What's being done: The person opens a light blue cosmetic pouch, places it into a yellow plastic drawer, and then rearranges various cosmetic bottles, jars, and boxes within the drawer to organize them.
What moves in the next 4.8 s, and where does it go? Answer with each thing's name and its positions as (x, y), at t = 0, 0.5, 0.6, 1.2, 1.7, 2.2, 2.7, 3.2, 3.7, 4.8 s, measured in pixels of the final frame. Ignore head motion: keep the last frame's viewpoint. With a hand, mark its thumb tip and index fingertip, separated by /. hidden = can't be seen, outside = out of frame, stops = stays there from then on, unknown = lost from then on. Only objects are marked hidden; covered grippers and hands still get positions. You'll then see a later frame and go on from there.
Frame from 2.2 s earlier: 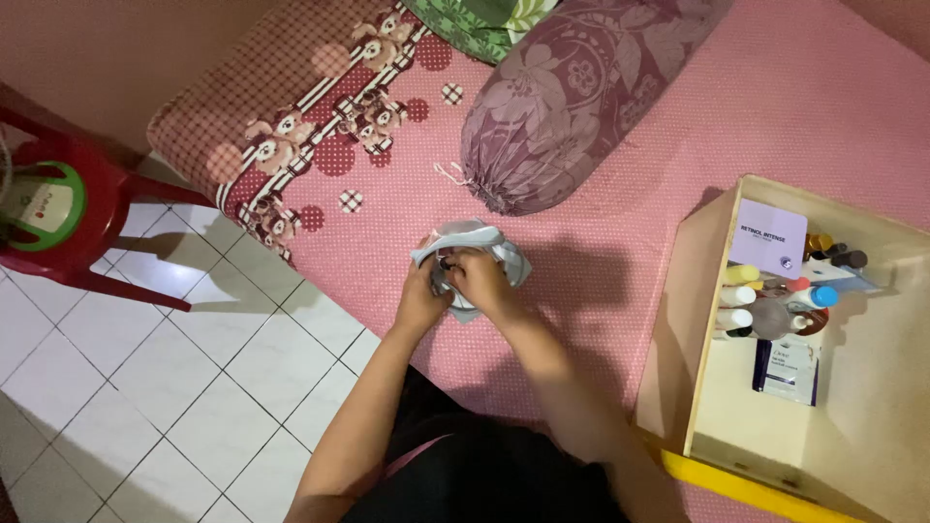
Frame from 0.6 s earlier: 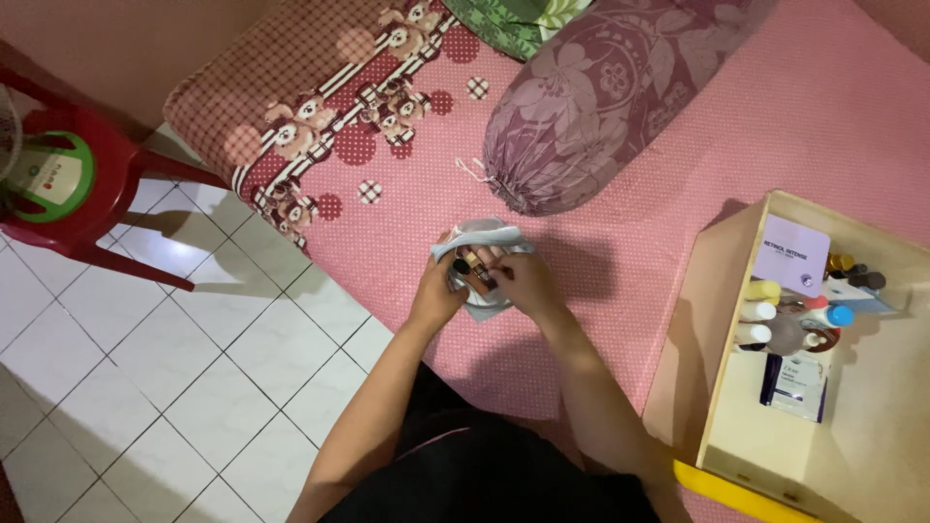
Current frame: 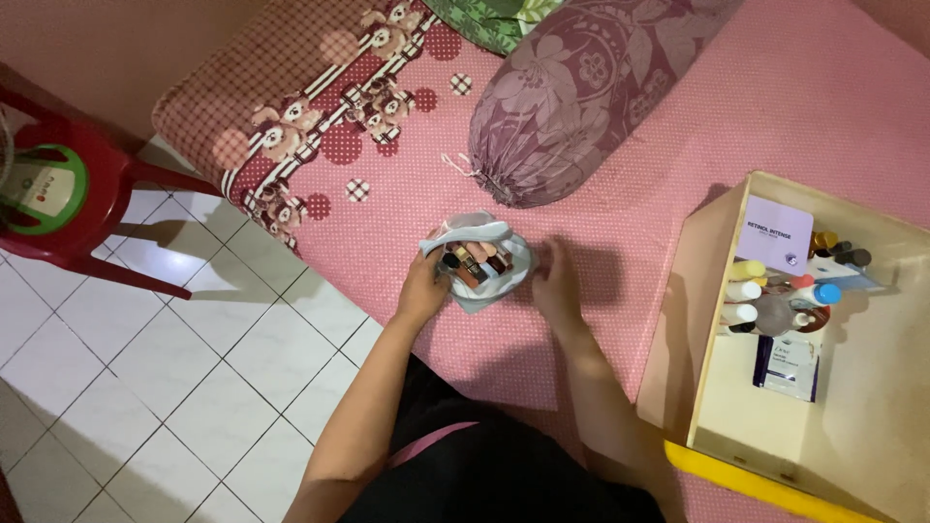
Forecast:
light blue cosmetic pouch with clear window: (478, 261) (480, 261) (481, 260) (492, 256) (504, 254) (500, 253) (500, 253) (502, 254) (502, 260) (500, 271)
left hand: (450, 276)/(453, 235) (451, 279)/(453, 244) (449, 279)/(454, 242) (457, 289)/(467, 251) (457, 296)/(483, 279) (441, 286)/(444, 272) (484, 304)/(452, 255) (454, 294)/(470, 292) (469, 262)/(482, 269) (472, 281)/(472, 285)
right hand: (540, 275)/(545, 241) (506, 278)/(534, 260) (508, 278)/(536, 255) (524, 270)/(547, 240) (532, 259)/(552, 238) (520, 252)/(548, 234) (536, 237)/(550, 229) (544, 242)/(553, 235) (555, 246)/(558, 244) (538, 238)/(533, 240)

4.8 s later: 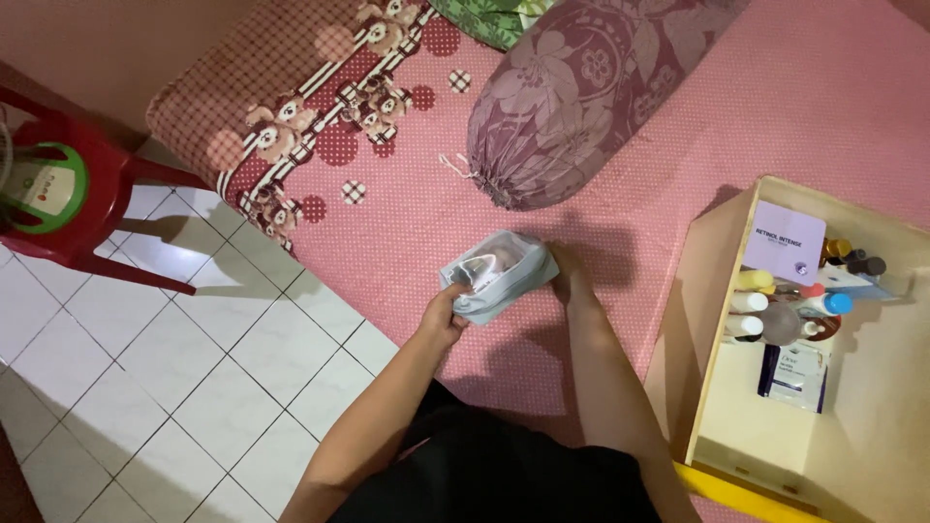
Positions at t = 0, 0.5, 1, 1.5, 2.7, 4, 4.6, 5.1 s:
light blue cosmetic pouch with clear window: (498, 276) (500, 281) (492, 283) (493, 283) (488, 269) (492, 265) (492, 246) (480, 206)
left hand: (470, 286)/(471, 289) (471, 293)/(470, 296) (469, 292)/(469, 294) (466, 291)/(467, 293) (460, 287)/(430, 258) (470, 279)/(453, 283) (453, 277)/(442, 265) (489, 270)/(489, 256)
right hand: (537, 243)/(532, 243) (541, 246)/(541, 243) (541, 253)/(538, 250) (543, 256)/(543, 252) (551, 260)/(553, 256) (501, 268)/(525, 252) (509, 223)/(516, 199) (477, 175)/(475, 162)

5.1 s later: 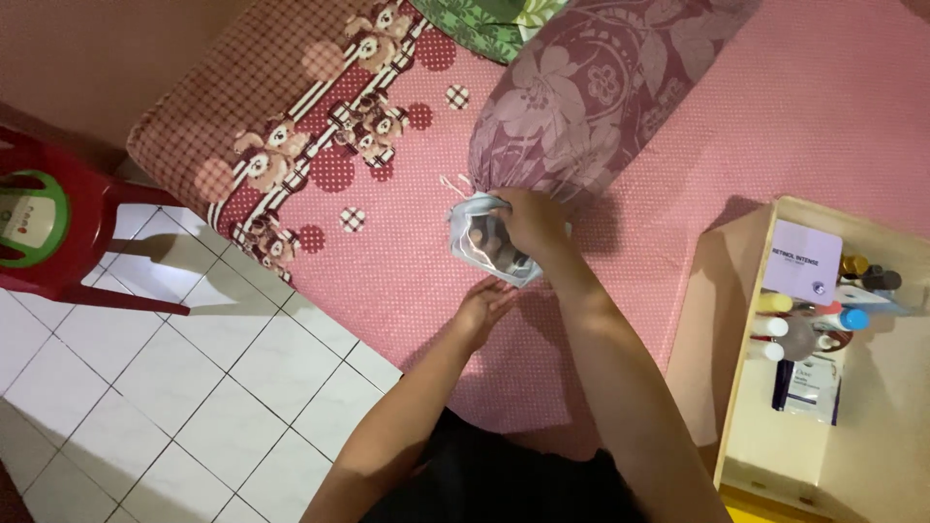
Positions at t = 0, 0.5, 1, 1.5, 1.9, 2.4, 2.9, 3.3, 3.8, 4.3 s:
light blue cosmetic pouch with clear window: (498, 240) (500, 223) (507, 218) (515, 215) (515, 221) (516, 227) (511, 223) (508, 223) (507, 216) (505, 215)
left hand: (504, 296)/(502, 280) (452, 260)/(446, 247) (451, 198)/(454, 191) (450, 184)/(444, 160) (440, 207)/(419, 162) (463, 213)/(466, 208) (460, 206)/(463, 203) (456, 208)/(459, 204) (478, 185)/(483, 174) (478, 190)/(479, 181)
right hand: (495, 210)/(491, 194) (499, 196)/(499, 175) (465, 177)/(472, 162) (456, 182)/(458, 170) (455, 192)/(461, 179) (457, 193)/(459, 183) (466, 179)/(473, 180) (490, 174)/(496, 183) (491, 178)/(504, 182) (497, 175)/(509, 170)

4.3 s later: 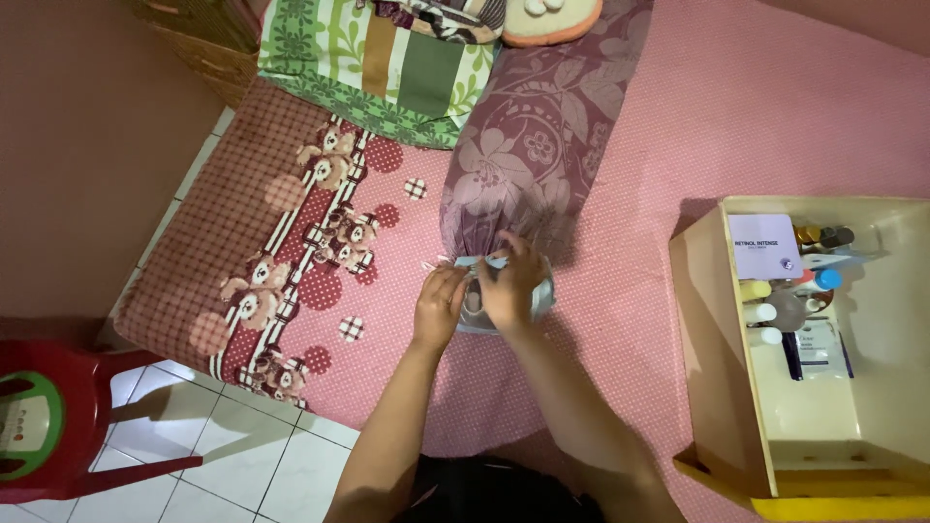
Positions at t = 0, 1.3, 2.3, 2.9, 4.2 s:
left hand: (469, 279)/(467, 271) (468, 284)/(474, 272) (525, 313)/(537, 290) (537, 312)/(546, 292) (463, 301)/(441, 276)
right hand: (482, 260)/(492, 254) (539, 274)/(552, 266) (548, 285)/(554, 290) (552, 291)/(558, 301) (563, 295)/(573, 295)

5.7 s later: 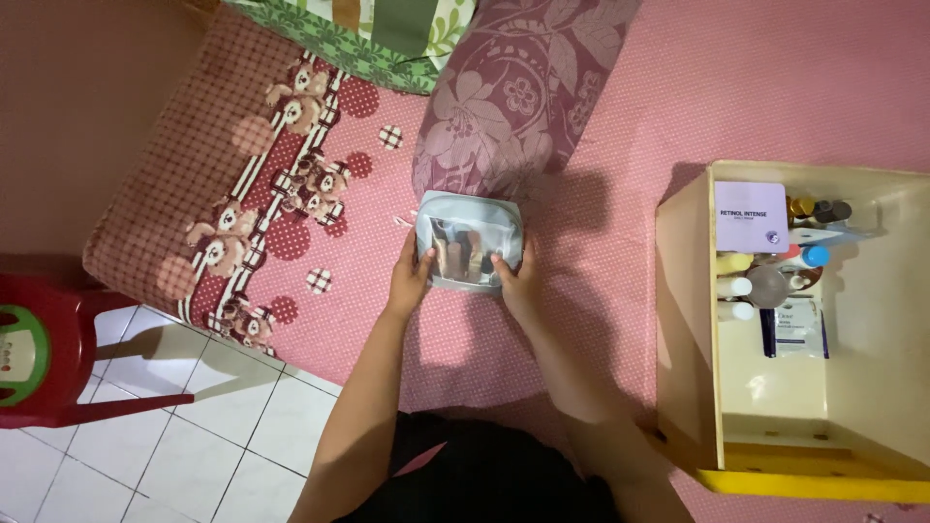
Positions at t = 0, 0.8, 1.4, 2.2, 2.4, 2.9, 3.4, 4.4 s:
light blue cosmetic pouch with clear window: (469, 241) (479, 265) (530, 326) (605, 381) (604, 389) (569, 399) (552, 429) (688, 479)
left hand: (432, 249)/(413, 226) (441, 278)/(424, 255) (485, 343)/(466, 316) (557, 395)/(537, 361) (551, 401)/(532, 364) (522, 412)/(505, 375) (507, 444)/(487, 407) (629, 499)/(609, 456)
right hand: (491, 247)/(525, 224) (505, 275)/(525, 263) (563, 335)/(585, 306) (646, 398)/(662, 371) (641, 410)/(658, 383) (604, 415)/(626, 391) (591, 445)/(610, 418) (736, 493)/(758, 467)

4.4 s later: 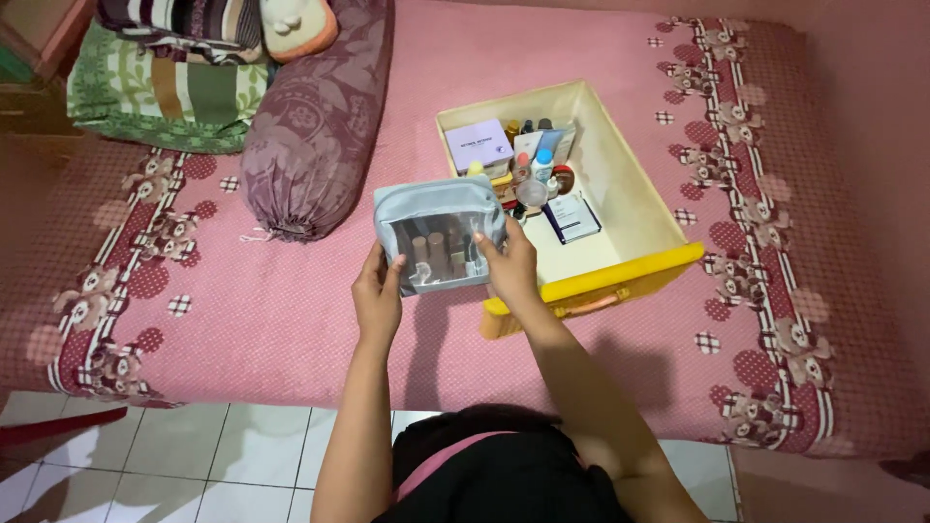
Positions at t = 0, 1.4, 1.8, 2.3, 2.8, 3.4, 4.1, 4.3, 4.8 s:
light blue cosmetic pouch with clear window: (440, 234) (544, 202) (520, 209) (515, 208) (518, 207) (523, 214) (519, 226) (522, 227) (541, 224)
left hand: (400, 257)/(377, 234) (540, 189)/(510, 196) (512, 215)/(497, 216) (511, 206)/(480, 208) (523, 206)/(492, 187) (495, 222)/(494, 193) (496, 231)/(500, 203) (500, 230)/(507, 206) (518, 221)/(521, 203)
right hand: (479, 235)/(492, 216) (565, 203)/(571, 191) (539, 214)/(545, 202) (533, 217)/(541, 205) (533, 218)/(538, 202) (539, 214)/(543, 191) (521, 221)/(511, 205) (523, 219)/(520, 213) (552, 217)/(548, 212)

